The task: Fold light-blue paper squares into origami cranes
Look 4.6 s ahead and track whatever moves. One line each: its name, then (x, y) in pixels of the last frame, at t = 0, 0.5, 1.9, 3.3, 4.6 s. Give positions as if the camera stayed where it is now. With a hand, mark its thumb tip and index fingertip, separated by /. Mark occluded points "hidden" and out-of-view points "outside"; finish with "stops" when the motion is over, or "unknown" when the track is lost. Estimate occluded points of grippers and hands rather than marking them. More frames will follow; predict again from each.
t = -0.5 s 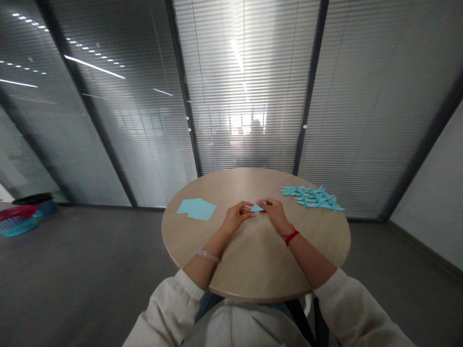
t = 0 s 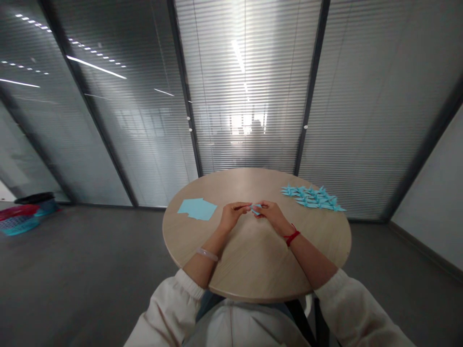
folded light-blue paper: (255, 209) (254, 212) (248, 215) (250, 211) (246, 209)
right hand: (254, 207)/(253, 208) (252, 208)/(252, 211) (248, 215)/(248, 222) (251, 208)/(254, 217) (249, 218)/(248, 211)

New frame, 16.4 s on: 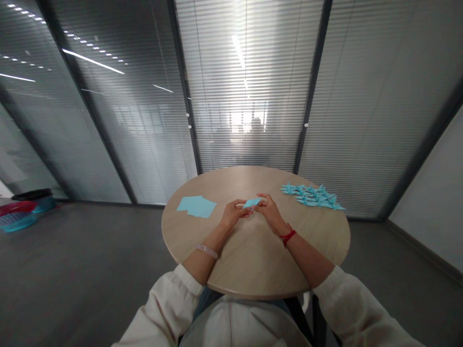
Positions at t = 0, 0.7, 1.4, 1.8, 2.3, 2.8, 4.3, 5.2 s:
left hand: (252, 209)/(248, 203) (251, 210)/(246, 198) (251, 213)/(249, 199) (251, 208)/(247, 207) (253, 209)/(252, 208) (253, 210)/(252, 214) (251, 206)/(249, 205) (252, 205)/(251, 206)
right hand: (253, 207)/(257, 196) (258, 203)/(259, 197) (259, 202)/(259, 196) (256, 202)/(254, 197) (253, 205)/(248, 201) (252, 206)/(250, 206) (253, 206)/(252, 207) (255, 204)/(254, 210)

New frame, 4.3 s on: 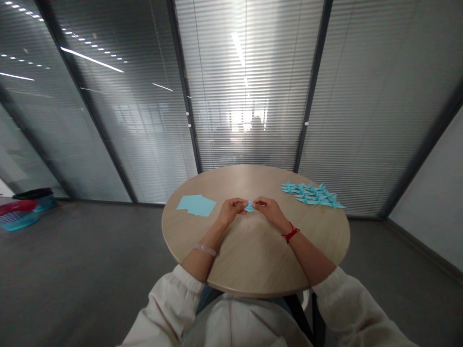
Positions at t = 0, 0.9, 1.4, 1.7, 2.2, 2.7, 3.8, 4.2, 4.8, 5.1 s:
left hand: (250, 205)/(249, 204) (251, 204)/(250, 205) (250, 207)/(248, 198) (250, 207)/(249, 198) (248, 204)/(246, 195) (242, 198)/(249, 206) (246, 207)/(246, 206) (247, 211)/(247, 206) (250, 214)/(250, 211) (251, 213)/(250, 211)

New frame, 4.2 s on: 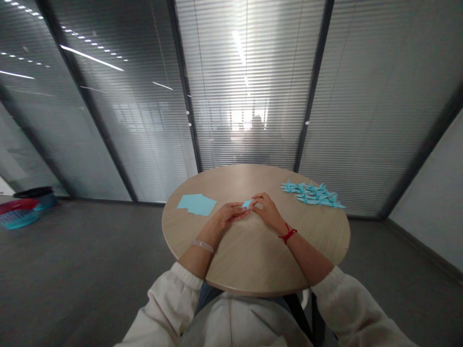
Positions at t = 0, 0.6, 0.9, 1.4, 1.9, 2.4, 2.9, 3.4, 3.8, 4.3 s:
left hand: (246, 210)/(247, 206) (250, 214)/(250, 210) (251, 213)/(250, 211) (252, 210)/(250, 207) (252, 211)/(250, 206) (251, 210)/(248, 207) (250, 208)/(247, 196) (251, 207)/(249, 204) (249, 206)/(248, 208) (250, 208)/(250, 211)

